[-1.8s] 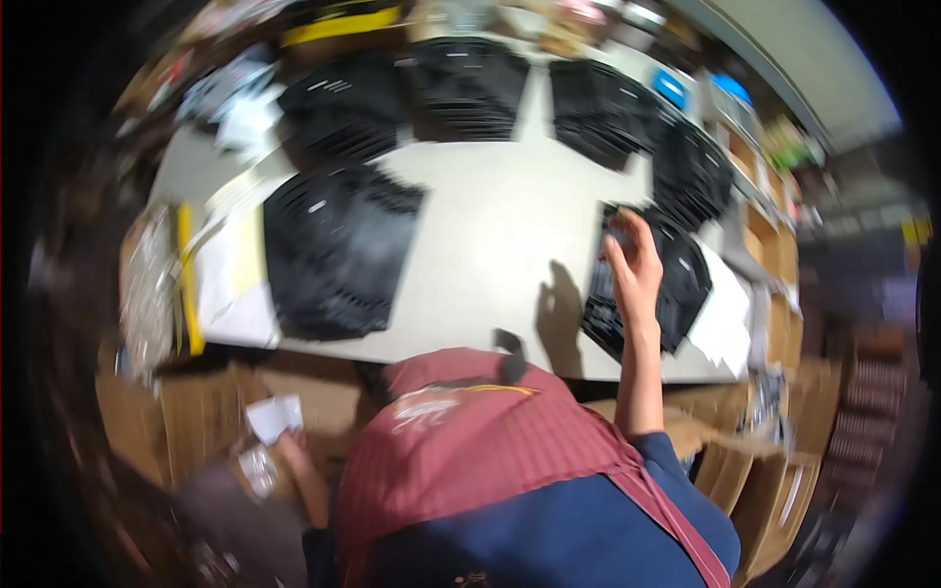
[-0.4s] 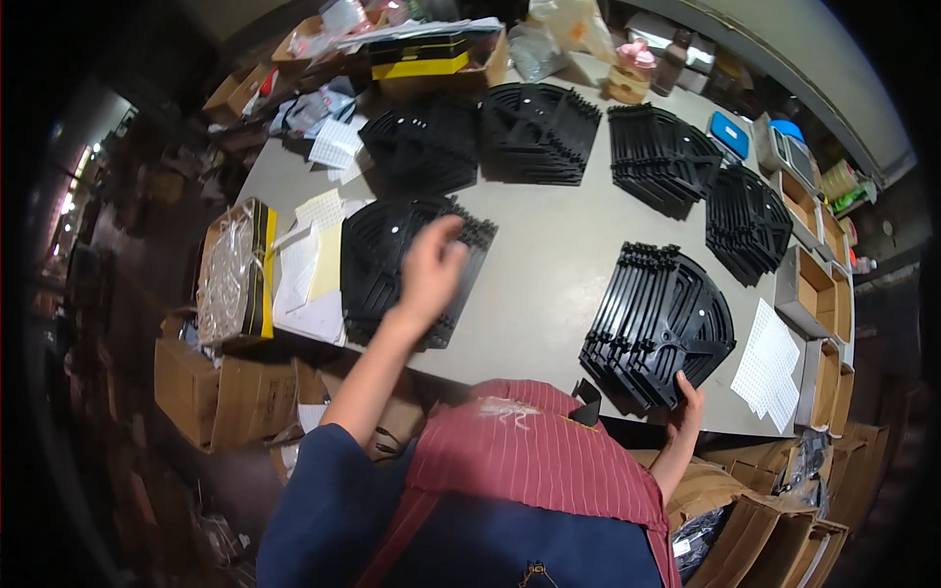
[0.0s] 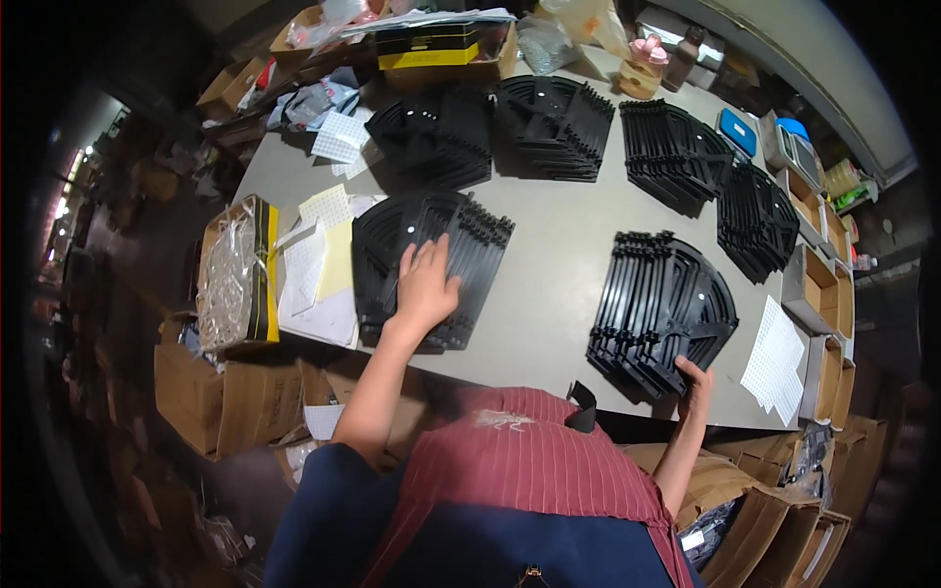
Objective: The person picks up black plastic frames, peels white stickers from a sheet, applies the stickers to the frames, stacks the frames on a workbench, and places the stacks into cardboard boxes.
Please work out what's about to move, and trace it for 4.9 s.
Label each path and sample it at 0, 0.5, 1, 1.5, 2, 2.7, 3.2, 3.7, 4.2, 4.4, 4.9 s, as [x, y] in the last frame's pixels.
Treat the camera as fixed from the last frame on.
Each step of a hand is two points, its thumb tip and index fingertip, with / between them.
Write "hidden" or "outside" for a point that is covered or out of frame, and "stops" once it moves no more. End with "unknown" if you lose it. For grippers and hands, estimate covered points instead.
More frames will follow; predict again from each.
stack of black plastic frames: [662, 315] [591, 342] [591, 387] [586, 385] [587, 401] [570, 404] [581, 552] outside outside outside outside
stack of black plastic frames: [426, 269] [426, 269] [426, 269] [430, 290] [422, 311] [428, 328] [444, 393] outside outside outside outside
left hand: [455, 282]/[441, 238] [549, 330]/[537, 290] [520, 355]/[513, 306] [452, 307]/[434, 276] [352, 336]/[371, 336] [365, 353]/[391, 345] [365, 424]/[393, 389] outside outside outside outside
right hand: [681, 362]/[684, 344] [602, 396]/[610, 375] [593, 449]/[583, 430] [589, 439]/[585, 436] [587, 450]/[582, 450] [545, 462]/[557, 438] [518, 584]/[547, 547] outside outside outside outside

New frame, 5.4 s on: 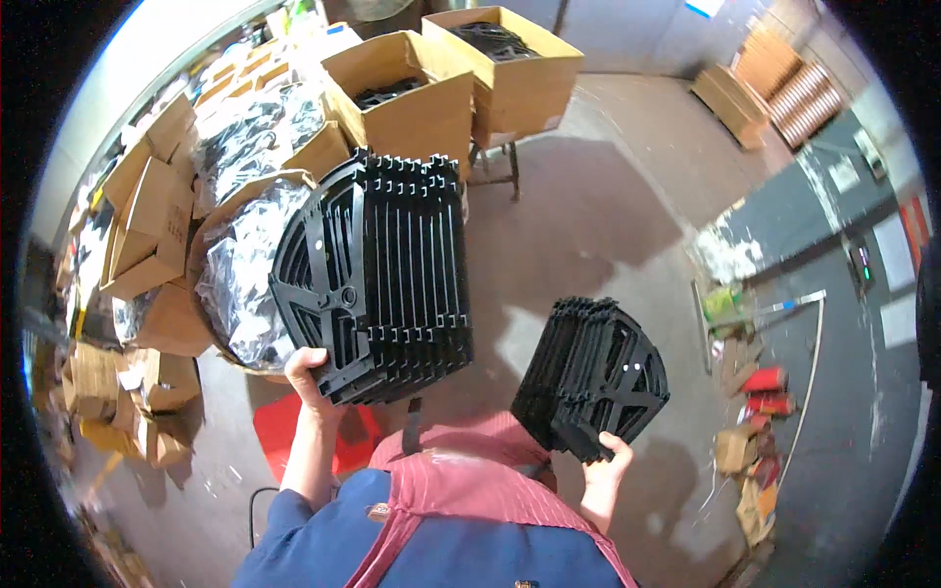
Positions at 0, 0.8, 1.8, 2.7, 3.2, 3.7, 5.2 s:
stack of black plastic frames: [591, 378] [517, 57] [404, 89] [378, 99] [382, 114] [386, 84] [386, 84]
stack of black plastic frames: [373, 276] [302, 193] [311, 165] [315, 158] [320, 146] [353, 81] [479, 34]
left hand: [315, 351]/[343, 330] [317, 238]/[313, 229] [330, 176]/[320, 183] [338, 164]/[328, 171] [350, 140]/[338, 152] [375, 94]/[380, 92] [496, 29]/[487, 38]
right hand: [611, 435]/[600, 426] [577, 72]/[559, 71] [423, 73]/[419, 83] [392, 76]/[386, 87] [392, 85]/[391, 92] [395, 51]/[382, 66] [504, 30]/[506, 52]

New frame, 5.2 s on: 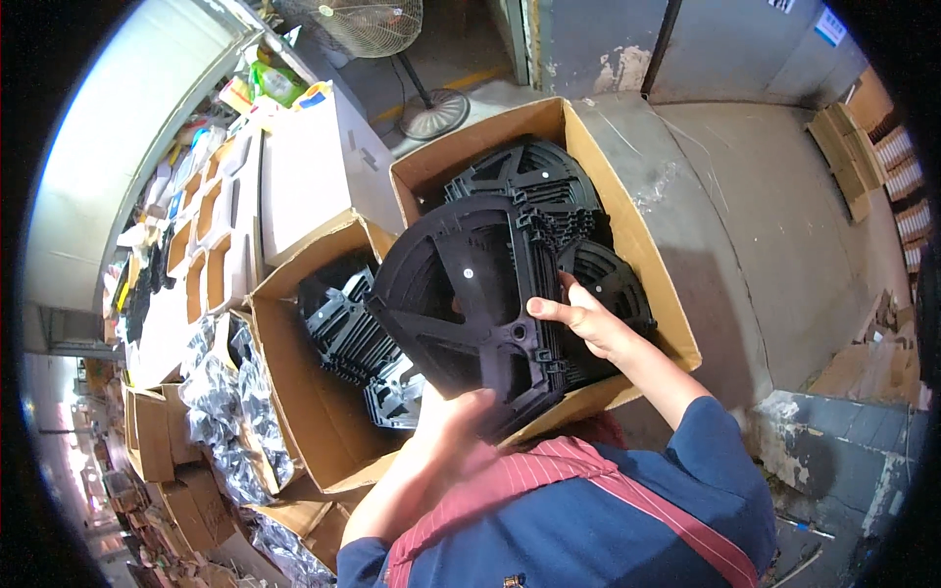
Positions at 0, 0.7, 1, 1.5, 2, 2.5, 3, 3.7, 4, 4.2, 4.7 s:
stack of black plastic frames: [473, 309] [501, 226] [499, 197] [501, 213] [468, 221] hidden hidden hidden hidden hidden hidden
left hand: [489, 396]/[483, 348] [570, 277]/[555, 265] [599, 212]/[605, 228] [586, 220]/[589, 220] [577, 314]/[586, 314] outside outside outside outside outside [231, 571]/[232, 567]
right hand: [530, 308]/[550, 271] [524, 199]/[518, 162] [508, 165]/[471, 157] [499, 181]/[484, 150] outside outside outside outside outside outside outside

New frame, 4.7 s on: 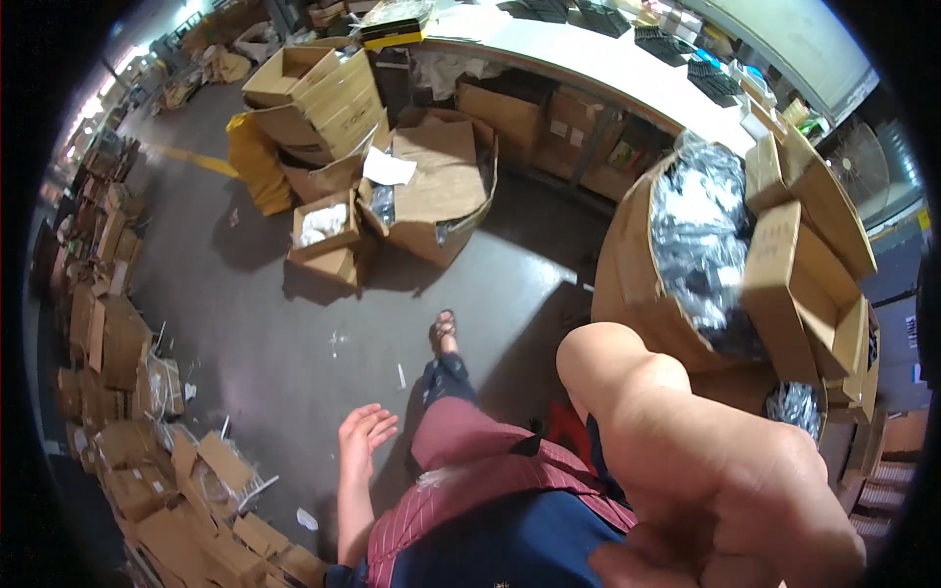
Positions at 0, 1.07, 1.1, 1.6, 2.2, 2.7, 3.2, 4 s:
stack of black plastic frames: [538, 7] [538, 7] [538, 7] [537, 11] [533, 29] [534, 16] [529, 42] [525, 47]
stack of black plastic frames: [600, 19] [600, 19] [600, 19] [602, 25] [612, 52] [618, 50] [597, 32] [597, 32]
left hand: [373, 412]/[377, 404] [577, 35]/[579, 34] [574, 34]/[577, 32] [567, 30]/[566, 22] [559, 53]/[560, 44] [560, 44]/[559, 37] [516, 33]/[517, 58] [518, 57]/[527, 74]
right hand: outside/[690, 585] [633, 8]/[631, 13] [629, 14]/[629, 18] [605, 26]/[611, 22] [621, 57]/[621, 47] [627, 51]/[629, 38] [535, 36]/[528, 26] [565, 56]/[572, 54]

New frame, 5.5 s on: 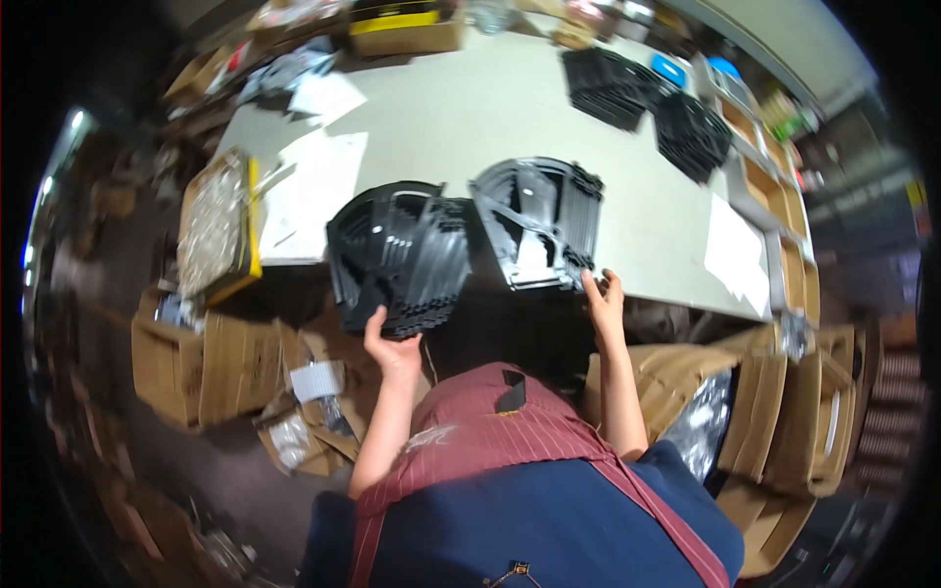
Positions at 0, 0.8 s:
stack of black plastic frames: [538, 220] [549, 242]
right hand: [582, 275]/[603, 272] [578, 289]/[601, 296]

